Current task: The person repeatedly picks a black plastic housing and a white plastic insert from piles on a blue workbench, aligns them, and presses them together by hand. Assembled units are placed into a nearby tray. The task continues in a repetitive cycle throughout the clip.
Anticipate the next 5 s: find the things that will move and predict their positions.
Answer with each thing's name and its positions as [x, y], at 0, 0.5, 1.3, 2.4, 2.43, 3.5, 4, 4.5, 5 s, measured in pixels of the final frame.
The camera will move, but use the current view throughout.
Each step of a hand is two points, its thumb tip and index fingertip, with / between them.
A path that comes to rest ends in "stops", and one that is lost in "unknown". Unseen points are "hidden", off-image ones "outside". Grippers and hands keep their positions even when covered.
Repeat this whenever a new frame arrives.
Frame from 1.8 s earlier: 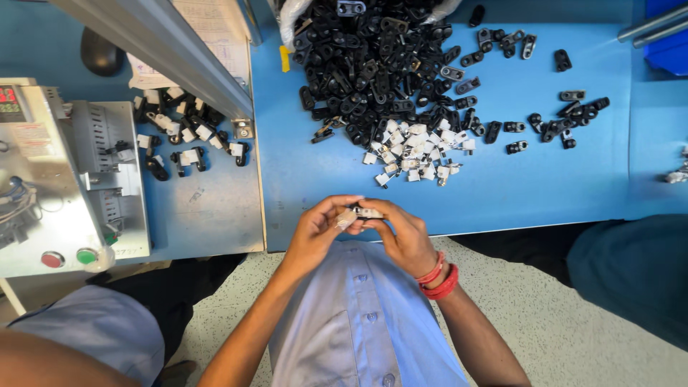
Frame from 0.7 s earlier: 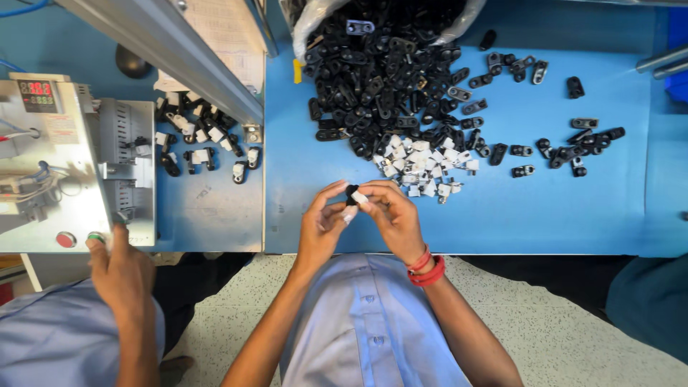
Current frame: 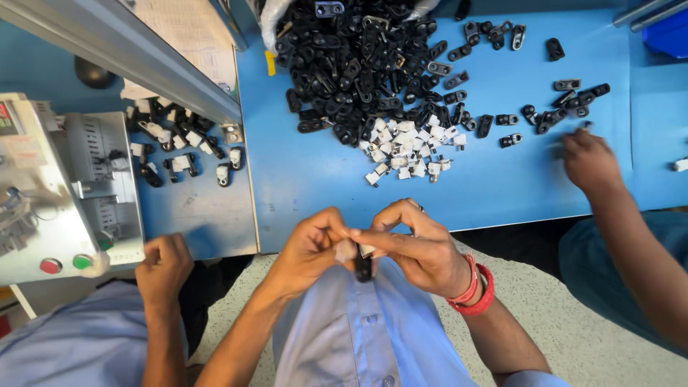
black plastic housing: [363, 266] [395, 228] [399, 227] [402, 223] [402, 220] hidden [242, 185] stops
white plastic insert: [367, 249] [405, 236] [416, 238] [411, 246] [411, 242] hidden [236, 183] stops
black plastic housing: hidden hidden hidden hidden hidden hidden hidden [380, 219] [373, 259]
white plastic insert: hidden hidden hidden hidden hidden hidden [392, 204] [392, 207] [370, 247]
left hand: [351, 243]/[346, 239] [390, 245]/[393, 222] [369, 216]/[383, 224] [404, 229]/[409, 215] [400, 227]/[406, 213] [284, 181]/[270, 163] [352, 164]/[350, 151] [368, 216]/[364, 201] [358, 257]/[355, 240]
right hand: [380, 248]/[360, 228] [405, 257]/[414, 228] [390, 233]/[420, 227] [411, 268]/[430, 231] [410, 268]/[430, 230] [381, 192]/[371, 181] [395, 210]/[393, 197] [397, 212]/[399, 199] [384, 246]/[372, 235]

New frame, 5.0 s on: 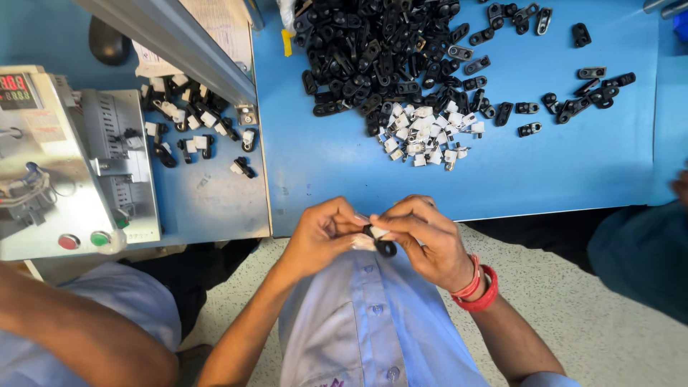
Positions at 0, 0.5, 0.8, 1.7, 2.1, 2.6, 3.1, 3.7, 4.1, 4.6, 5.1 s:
black plastic housing: [382, 243] [422, 203] [433, 209] [357, 214] [394, 231] [421, 215] [353, 204] [260, 163] stops
white plastic insert: [378, 230] [434, 215] [447, 216] [363, 232] [403, 245] [436, 235] [364, 204] [252, 160] stops
black plastic housing: hidden hidden hidden hidden hidden hidden hidden hidden [402, 203] [385, 240] [397, 210]
white plastic insert: hidden hidden hidden hidden hidden hidden hidden [389, 186] [419, 191] [407, 234] [399, 224]
left hand: [366, 242]/[363, 224] [401, 221]/[402, 201] [403, 218]/[407, 211] [351, 212]/[354, 212] [386, 208]/[385, 219] [410, 236]/[405, 204] [349, 220]/[347, 199] [370, 152]/[382, 130] [387, 196]/[395, 187] [376, 225]/[384, 229] [377, 226]/[382, 201]
right hand: [393, 230]/[382, 218] [419, 230]/[435, 206] [425, 233]/[457, 213] [359, 243]/[368, 221] [391, 261]/[406, 234] [419, 250]/[430, 223] [387, 216]/[384, 182] [395, 189]/[388, 174] [424, 197]/[425, 183] [413, 232]/[408, 222] [392, 235]/[406, 209]

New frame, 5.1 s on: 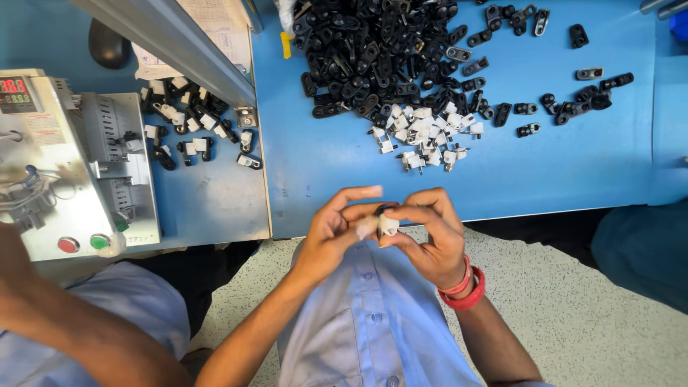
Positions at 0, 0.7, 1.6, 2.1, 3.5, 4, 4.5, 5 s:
black plastic housing: [386, 211] [389, 210] [381, 228] [411, 207] [236, 136] stops
white plastic insert: [388, 225] [395, 221] [384, 255] [416, 228] [229, 127] stops
black plastic housing: hidden hidden hidden hidden hidden [391, 197] [357, 243] [354, 218]
white plastic insert: hidden hidden hidden hidden [365, 150] [419, 206] [380, 235] [367, 220]
left hand: [366, 226]/[372, 201] [376, 216]/[379, 205] [375, 231]/[379, 219] [403, 223]/[412, 199] [351, 141]/[361, 117] [381, 188]/[385, 179] [351, 216]/[377, 228] [348, 233]/[343, 215]
right hand: [381, 236]/[395, 209] [399, 222]/[414, 214] [363, 271]/[388, 234] [410, 251]/[433, 214] [374, 160]/[368, 145] [422, 211]/[428, 194] [388, 231]/[385, 223] [360, 234]/[362, 206]

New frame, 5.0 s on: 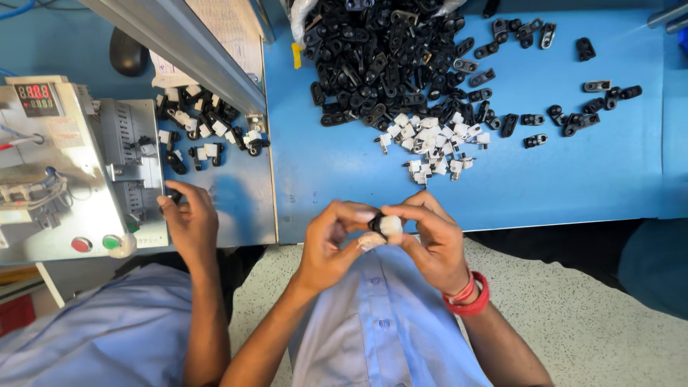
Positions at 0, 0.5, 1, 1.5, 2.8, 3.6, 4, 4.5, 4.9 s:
black plastic housing: [377, 224] [413, 223] [402, 215] [367, 217] [401, 209] [261, 176] stops
white plastic insert: [390, 225] [427, 224] [422, 221] [376, 228] [417, 217] [255, 181] stops
black plastic housing: hidden hidden hidden hidden hidden hidden [394, 155] [410, 211] [382, 243]
white plastic insert: hidden hidden hidden hidden hidden [432, 179] [470, 181] [423, 204] [404, 236]
left hand: [372, 238]/[366, 220] [413, 236]/[410, 226] [392, 219]/[394, 214] [360, 195]/[351, 210] [402, 226]/[405, 197] [371, 147]/[368, 132] [393, 167]/[388, 156] [398, 210]/[399, 198] [378, 222]/[380, 228]
right hand: [384, 238]/[387, 211] [433, 231]/[458, 210] [423, 221]/[440, 212] [375, 245]/[377, 219] [422, 231]/[430, 203] [423, 188]/[432, 174] [465, 187]/[469, 170] [426, 209]/[422, 195] [408, 235]/[402, 231]

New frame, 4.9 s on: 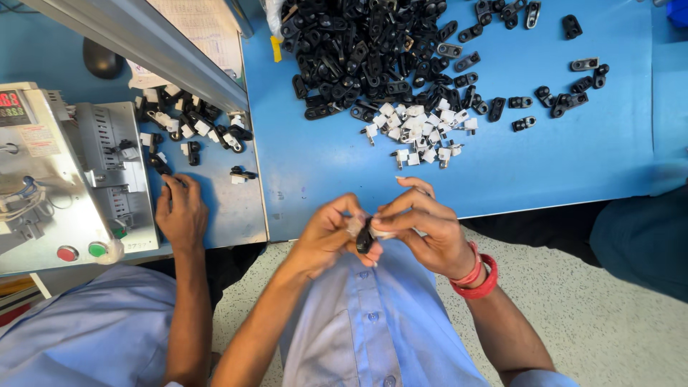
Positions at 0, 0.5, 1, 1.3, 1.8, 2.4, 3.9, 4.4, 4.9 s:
black plastic housing: [364, 238] [381, 207] [404, 205] [376, 206] [358, 207] [400, 186] [216, 179] stops
white plastic insert: [383, 230] [389, 220] [417, 204] [391, 208] [364, 227] [405, 204] [208, 183] stops
black plastic housing: hidden hidden hidden hidden hidden hidden hidden [399, 213] [368, 207]
white plastic insert: hidden hidden hidden hidden hidden hidden [415, 162] [436, 205] [380, 207]
left hand: [359, 216]/[362, 222] [385, 222]/[385, 199] [387, 219]/[393, 210] [360, 204]/[369, 204] [350, 209]/[351, 207] [407, 205]/[409, 173] [379, 123]/[387, 108] [395, 199]/[412, 200] [357, 220]/[354, 206]
right hand: [387, 228]/[381, 225] [403, 228]/[404, 206] [421, 209]/[435, 193] [388, 210]/[399, 198] [356, 238]/[362, 217] [416, 209]/[427, 186] [415, 169]/[417, 158] [442, 203]/[439, 196] [377, 218]/[378, 191]

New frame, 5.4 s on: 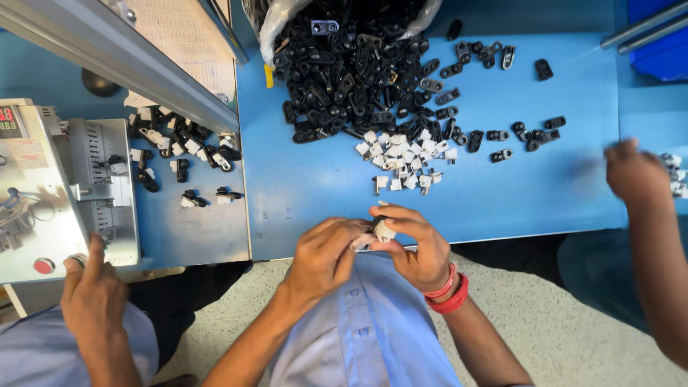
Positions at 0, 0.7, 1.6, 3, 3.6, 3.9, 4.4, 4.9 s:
black plastic housing: [377, 224] [372, 222] [361, 218] [211, 183] stops
white plastic insert: [384, 230] [383, 235] [363, 235] [220, 179] stops
black plastic housing: hidden hidden hidden hidden [342, 197] [368, 214] [357, 249] [351, 224]
white plastic insert: hidden hidden hidden [330, 175] [354, 204] [366, 201] [358, 239] [358, 229]
left hand: [355, 233]/[360, 229] [362, 223]/[364, 225] [341, 228]/[351, 216] [281, 171]/[270, 153] [343, 206]/[338, 181] [354, 217]/[352, 199] [348, 232]/[350, 228] [345, 236]/[343, 217]
right hand: [371, 241]/[391, 220] [371, 248]/[392, 228] [352, 246]/[367, 220] [327, 187]/[337, 182] [360, 208]/[354, 195] [373, 203]/[367, 185] [370, 236]/[357, 228] [354, 240]/[357, 214]

